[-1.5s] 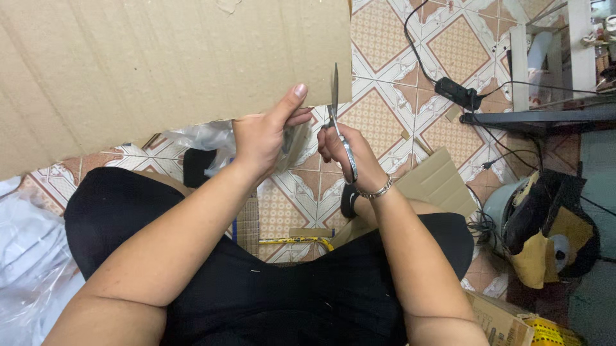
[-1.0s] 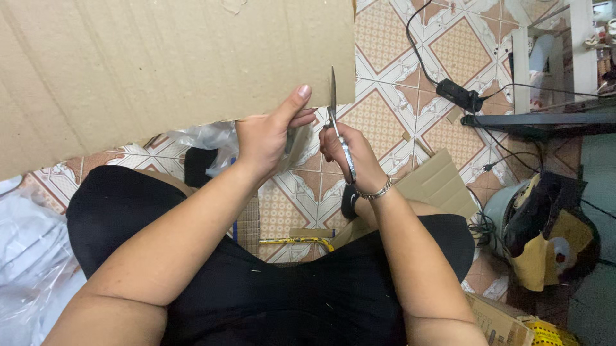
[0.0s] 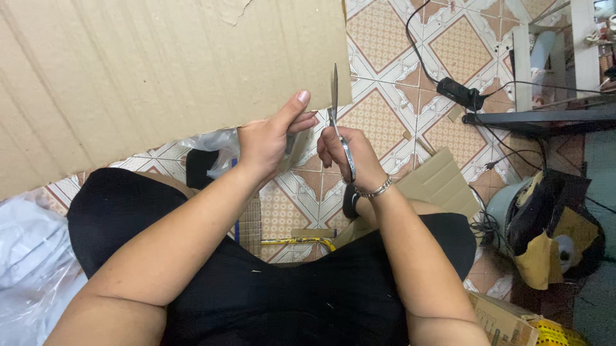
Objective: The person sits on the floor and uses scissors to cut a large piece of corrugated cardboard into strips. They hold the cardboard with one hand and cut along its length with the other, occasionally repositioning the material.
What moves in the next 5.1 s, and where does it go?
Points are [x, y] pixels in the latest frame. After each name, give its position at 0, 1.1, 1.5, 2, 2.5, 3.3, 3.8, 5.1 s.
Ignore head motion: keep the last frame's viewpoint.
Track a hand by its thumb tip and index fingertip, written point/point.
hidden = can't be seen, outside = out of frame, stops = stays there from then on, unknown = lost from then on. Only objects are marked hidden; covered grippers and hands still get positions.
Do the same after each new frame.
large corrugated cardboard sheet: [166, 75] [170, 67] [182, 69] [181, 64] [163, 57] [157, 65] [158, 70] [159, 79]
metal scissors: [334, 121] [338, 121] [347, 117] [342, 115] [335, 115] [317, 130] [323, 122] [324, 123]
left hand: [299, 94]/[304, 96] [303, 97]/[307, 99] [315, 117]/[311, 129] [312, 113]/[310, 116] [299, 96]/[299, 103] [287, 86]/[290, 95] [295, 94]/[295, 101] [297, 99]/[295, 106]
right hand: [325, 129]/[322, 154] [338, 125]/[322, 155] [355, 114]/[327, 151] [330, 119]/[329, 157] [335, 116]/[323, 151] [301, 142]/[309, 152] [313, 129]/[317, 156] [314, 131]/[324, 168]

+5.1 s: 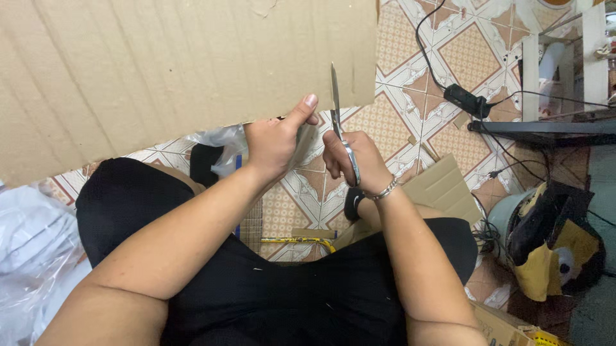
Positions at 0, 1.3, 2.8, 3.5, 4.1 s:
large corrugated cardboard sheet: [178, 69] [203, 59] [174, 56] [183, 64] [193, 66]
metal scissors: [337, 123] [345, 122] [329, 135] [334, 123] [341, 122]
left hand: [312, 98]/[310, 104] [322, 113]/[317, 115] [282, 71]/[271, 61] [298, 84]/[292, 82] [311, 97]/[308, 101]
right hand: [327, 131]/[333, 168] [334, 126]/[332, 168] [314, 145]/[323, 164] [320, 131]/[328, 169] [331, 128]/[334, 167]

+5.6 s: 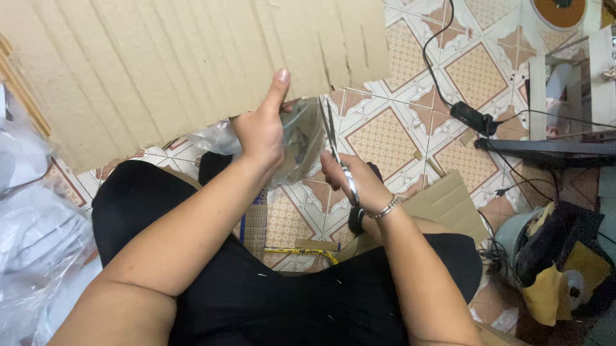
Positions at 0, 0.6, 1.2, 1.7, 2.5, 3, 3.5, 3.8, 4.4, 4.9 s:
large corrugated cardboard sheet: [193, 63] [223, 70] [230, 73] [228, 68] [247, 75] [247, 78] [254, 73] [273, 72] [218, 45] [266, 61]
metal scissors: [334, 147] [344, 133] [349, 131] [346, 133] [357, 128] [363, 129] [365, 127] [368, 124] [334, 147] [343, 132]
left hand: [281, 72]/[275, 73] [320, 96]/[317, 105] [324, 105]/[325, 105] [324, 105]/[320, 100] [336, 120]/[331, 118] [338, 130]/[338, 142] [336, 129]/[331, 128] [341, 121]/[335, 125] [274, 63]/[261, 60] [315, 93]/[307, 91]
right hand: [323, 155]/[330, 180] [332, 139]/[336, 171] [342, 139]/[339, 173] [334, 136]/[338, 178] [346, 132]/[341, 174] [364, 129]/[334, 162] [373, 126]/[343, 169] [359, 126]/[352, 170] [325, 153]/[332, 181] [334, 138]/[337, 165]

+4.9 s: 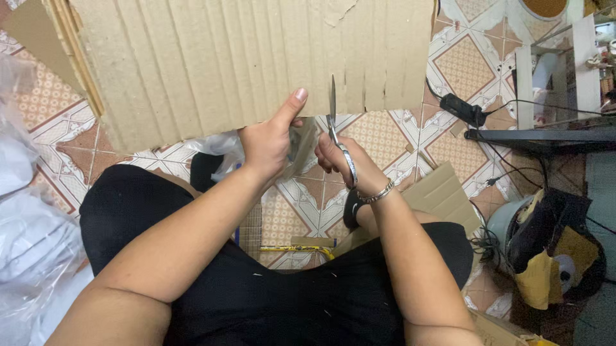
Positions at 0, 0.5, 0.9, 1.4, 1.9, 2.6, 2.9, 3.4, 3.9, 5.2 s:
large corrugated cardboard sheet: [250, 62] [254, 66] [254, 65] [282, 76] [284, 76] [244, 57] [256, 55] [268, 66] [289, 72] [279, 52]
metal scissors: [332, 129] [333, 131] [332, 130] [348, 125] [350, 122] [332, 139] [319, 143] [325, 130] [336, 128] [336, 136]
left hand: [301, 91]/[293, 89] [305, 99]/[302, 106] [303, 97]/[300, 101] [321, 118]/[320, 118] [324, 121]/[323, 122] [277, 77]/[283, 91] [282, 83]/[281, 80] [300, 98]/[303, 95] [320, 110]/[321, 118] [267, 76]/[267, 81]
right hand: [323, 135]/[328, 162] [325, 133]/[329, 169] [322, 137]/[326, 174] [341, 126]/[335, 169] [352, 124]/[326, 165] [318, 148]/[329, 172] [307, 151]/[318, 175] [315, 136]/[324, 175] [331, 129]/[323, 170] [323, 134]/[333, 166]

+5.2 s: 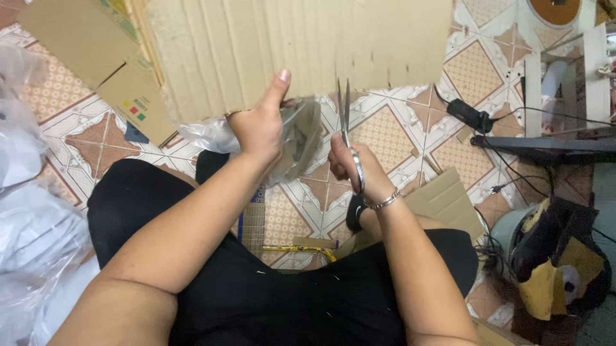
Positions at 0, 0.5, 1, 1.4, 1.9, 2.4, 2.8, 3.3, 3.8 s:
large corrugated cardboard sheet: [294, 50] [330, 58] [329, 60] [333, 63] [350, 68] [343, 86] [350, 81] [351, 75] [341, 61]
metal scissors: [346, 136] [342, 129] [345, 130] [351, 130] [350, 130] [361, 127] [364, 120] [354, 121] [328, 139]
left hand: [281, 73]/[280, 78] [308, 91]/[301, 87] [311, 92]/[306, 92] [319, 104]/[317, 110] [320, 100]/[315, 98] [331, 114]/[319, 102] [331, 117]/[328, 119] [317, 106]/[314, 110] [302, 91]/[296, 84]
right hand: [333, 134]/[341, 166] [332, 132]/[335, 164] [331, 135]/[335, 174] [340, 129]/[339, 174] [345, 131]/[333, 171] [383, 114]/[345, 161] [366, 120]/[343, 163] [343, 123]/[340, 162] [317, 142]/[320, 173]

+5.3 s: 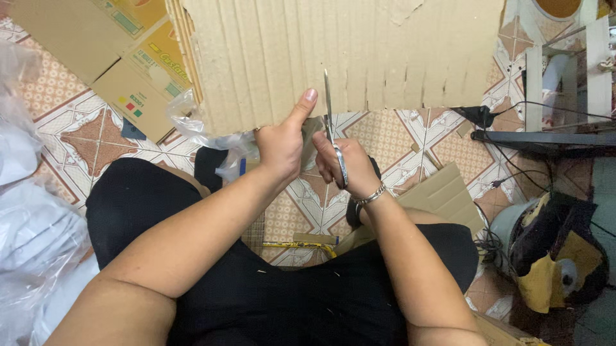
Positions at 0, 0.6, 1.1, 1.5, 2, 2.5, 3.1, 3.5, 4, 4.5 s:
large corrugated cardboard sheet: [342, 56] [345, 69] [351, 67] [344, 77] [354, 81] [377, 80] [365, 40] [396, 59] [385, 56] [388, 63]
metal scissors: [330, 129] [338, 130] [331, 127] [346, 127] [349, 130] [359, 120] [342, 149] [338, 131] [339, 128] [349, 126]
left hand: [308, 93]/[301, 87] [323, 103]/[321, 114] [312, 97]/[308, 96] [331, 116]/[331, 123] [330, 117]/[330, 122] [325, 116]/[325, 118] [268, 58]/[254, 54] [298, 82]/[292, 75] [298, 83]/[290, 73] [310, 92]/[308, 89]
right hand: [316, 133]/[325, 172] [332, 130]/[324, 172] [330, 131]/[320, 175] [354, 121]/[330, 167] [341, 126]/[334, 170] [346, 117]/[344, 161] [333, 150]/[336, 180] [330, 135]/[331, 165] [329, 132]/[330, 173] [340, 127]/[335, 171]

